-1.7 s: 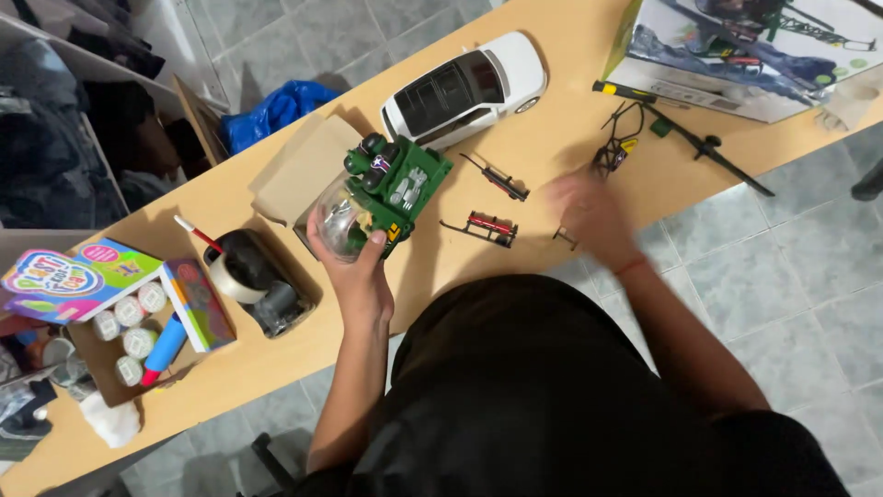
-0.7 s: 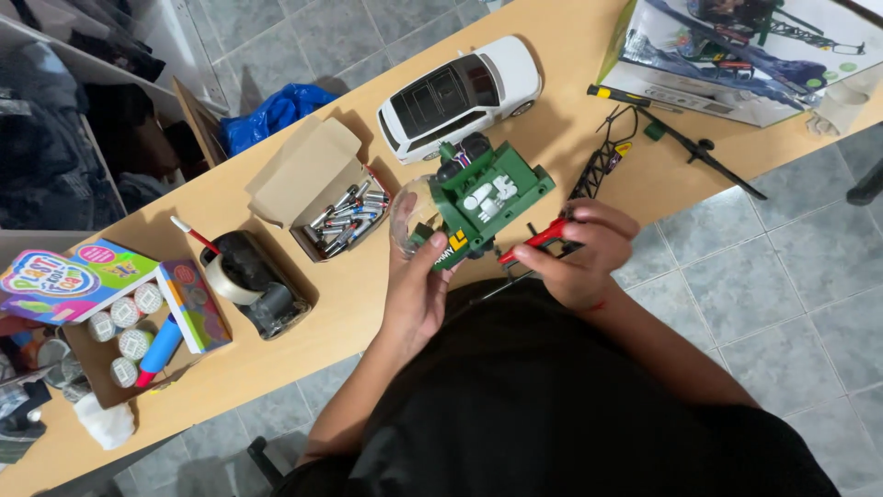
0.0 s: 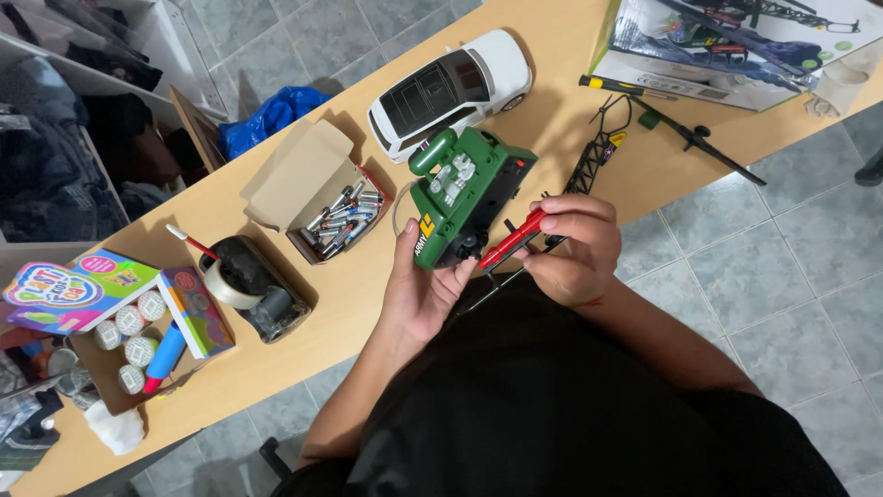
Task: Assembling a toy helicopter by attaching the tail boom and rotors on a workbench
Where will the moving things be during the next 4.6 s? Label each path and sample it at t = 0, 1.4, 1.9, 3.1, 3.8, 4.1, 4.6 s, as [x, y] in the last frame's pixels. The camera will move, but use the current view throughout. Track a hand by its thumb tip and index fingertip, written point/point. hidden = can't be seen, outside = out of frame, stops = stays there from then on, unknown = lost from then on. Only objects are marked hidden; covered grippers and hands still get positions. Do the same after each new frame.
green toy helicopter body: [459, 197] [460, 220] [452, 222] [449, 211] [465, 239] [465, 234] [445, 227]
black landing skid with red missile: [513, 248] [533, 273] [520, 268] [493, 246] [478, 232] [475, 229] [470, 225]
left hand: [410, 220]/[449, 218] [451, 284]/[363, 214] [453, 289]/[358, 222] [440, 271]/[387, 209] [443, 243]/[449, 239] [435, 239]/[452, 244] [430, 236]/[411, 234]
right hand: [508, 243]/[515, 263] [520, 270]/[535, 288] [493, 272]/[513, 292] [480, 247]/[462, 250] [495, 265]/[463, 208] [505, 217]/[484, 203] [478, 216]/[466, 196]

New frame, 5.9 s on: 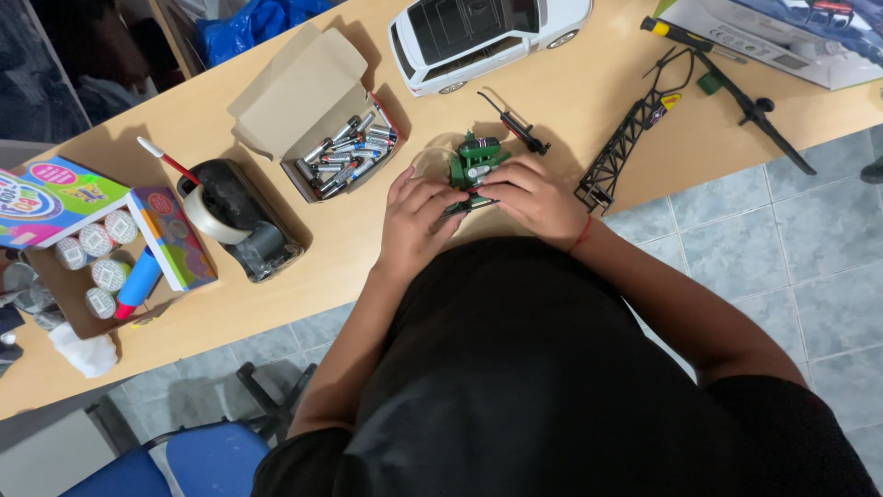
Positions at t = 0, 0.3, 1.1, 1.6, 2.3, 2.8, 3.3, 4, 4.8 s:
black landing skid with red missile: [472, 202] [475, 199] [485, 192] [484, 193] [488, 193] [489, 192] [490, 192] [472, 197] [477, 199]
left hand: [462, 209]/[465, 198] [459, 203]/[464, 197] [457, 199]/[466, 192] [460, 200]/[465, 193] [468, 205]/[477, 192] stops
right hand: [490, 198]/[480, 191] [492, 195]/[480, 186] [518, 186]/[504, 178] [517, 189]/[507, 185] [521, 187]/[507, 182] [521, 194]/[507, 185] [519, 187]/[507, 180] [486, 189]/[497, 184] [488, 189]/[496, 186]

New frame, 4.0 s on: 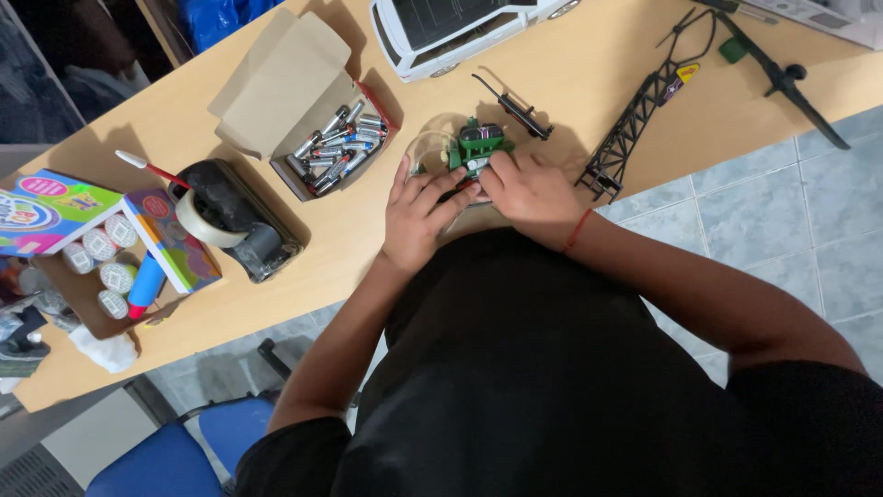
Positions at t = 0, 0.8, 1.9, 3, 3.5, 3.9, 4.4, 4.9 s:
green toy helicopter body: [462, 152] [465, 155] [461, 154] [448, 237] [453, 266] [446, 274] [438, 297] [452, 285]
black landing skid with red missile: [469, 193] [474, 194] [450, 208] [528, 241] [546, 275] [543, 278] [537, 303] [538, 288]
left hand: [468, 202]/[478, 186] [471, 199]/[479, 186] [462, 193]/[449, 160] [427, 275]/[373, 156] [446, 317]/[381, 178] [447, 332]/[347, 196] [427, 355]/[343, 235] [445, 330]/[372, 206]
right hand: [484, 184]/[495, 178] [486, 183]/[495, 178] [459, 201]/[468, 196] [525, 213]/[499, 228] [543, 252]/[526, 270] [539, 256]/[522, 265] [519, 300]/[526, 307] [529, 282]/[532, 289]

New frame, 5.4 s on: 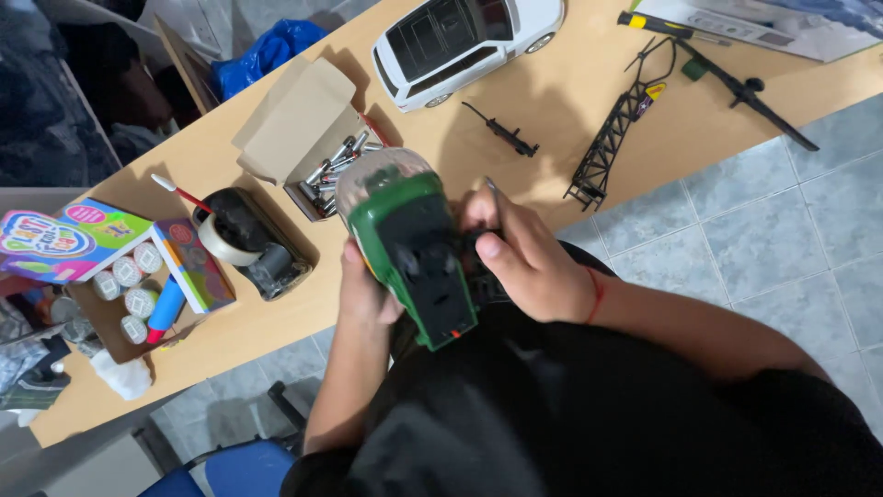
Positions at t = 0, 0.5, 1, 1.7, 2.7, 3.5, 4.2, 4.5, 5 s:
green toy helicopter body: [407, 242] [350, 235] [331, 265] [316, 264] [282, 290] [278, 286] [272, 281] [277, 283] [291, 283]
black landing skid with red missile: [486, 242] [404, 200] hidden hidden hidden hidden hidden hidden hidden
black landing skid with red missile: [505, 133] [477, 164] [406, 275] [387, 289] [349, 302] [351, 302] [332, 291] [334, 299] [339, 304]
left hand: [348, 234]/[388, 205] [305, 246]/[315, 221] [355, 308]/[279, 231] [296, 286]/[286, 222] [272, 329]/[259, 253] [270, 326]/[254, 249] [266, 321]/[247, 245] [280, 325]/[251, 247] [302, 324]/[274, 248]
right hand: [481, 220]/[462, 220] [477, 172]/[476, 157] [402, 281]/[401, 262] [381, 286]/[383, 262] [339, 306]/[347, 255] [336, 311]/[349, 275] [319, 305]/[331, 274] [321, 310]/[331, 280] [327, 315]/[335, 291]

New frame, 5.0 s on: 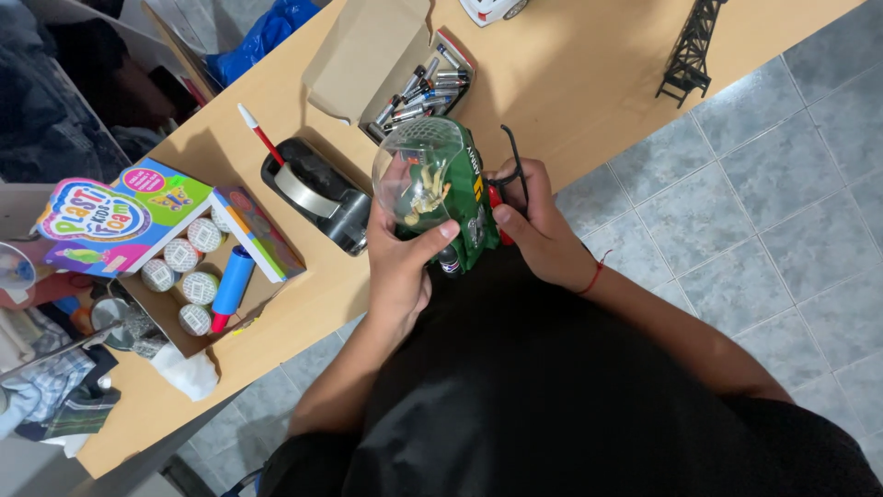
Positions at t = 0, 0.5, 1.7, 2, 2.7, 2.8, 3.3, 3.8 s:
green toy helicopter body: [432, 191] [435, 179] [418, 210] [407, 217] [389, 247] [387, 228] [394, 211] [478, 135]
black landing skid with red missile: [504, 193] [501, 185] [542, 181] [535, 180] [539, 207] [528, 205] [513, 216] [537, 156]
left hand: [459, 227]/[398, 160] [459, 207]/[406, 150] [397, 178]/[416, 163] [372, 192]/[388, 184] [380, 188]/[396, 190] [380, 188]/[396, 191] [415, 179]/[433, 189] [451, 159]/[466, 172]
right hand: [498, 204]/[498, 179] [500, 195]/[500, 172] [559, 197]/[555, 195] [552, 198]/[549, 200] [550, 222]/[550, 216] [544, 217]/[545, 211] [547, 188]/[524, 215] [584, 158]/[572, 143]

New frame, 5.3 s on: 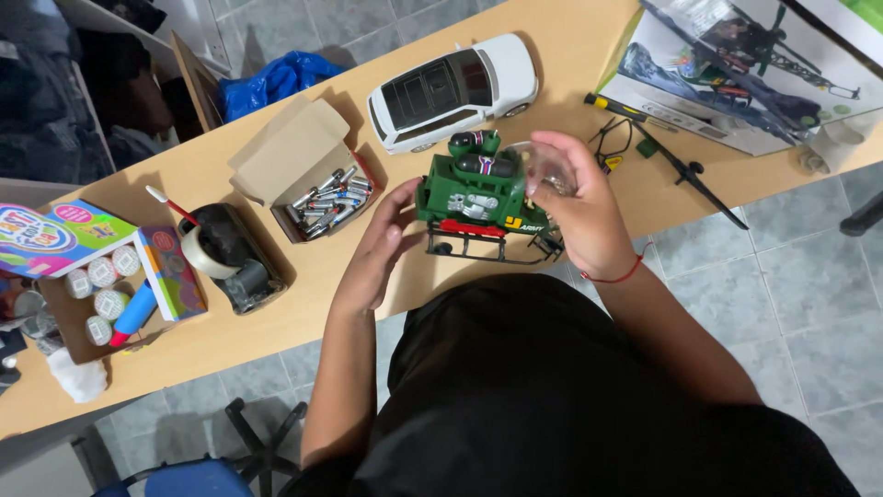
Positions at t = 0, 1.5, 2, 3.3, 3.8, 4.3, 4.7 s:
green toy helicopter body: [490, 191] [410, 176] [422, 178] [468, 180] [480, 209] [509, 232] [503, 229]
black landing skid with red missile: [476, 237] [458, 195] [477, 181] hidden hidden [474, 188] [450, 192]
black landing skid with red missile: hidden [362, 203] [386, 201] [507, 218] [494, 251] hidden hidden
black rotor blade: [688, 171] [688, 171] [688, 171] [688, 171] [690, 175] [527, 192] [516, 199]
small green plastic cover: [647, 146] [639, 167] stops
left hand: [398, 230]/[418, 181] [413, 200]/[444, 201] [410, 221]/[439, 212] [482, 230]/[419, 173] [483, 251]/[444, 187] [520, 259]/[486, 190] [507, 257]/[478, 192]
right hand: [524, 190]/[542, 133] [628, 172]/[641, 158] [631, 182]/[645, 169] [548, 221]/[534, 213] [672, 176]/[687, 156] [543, 218]/[517, 190] [538, 220]/[517, 189]

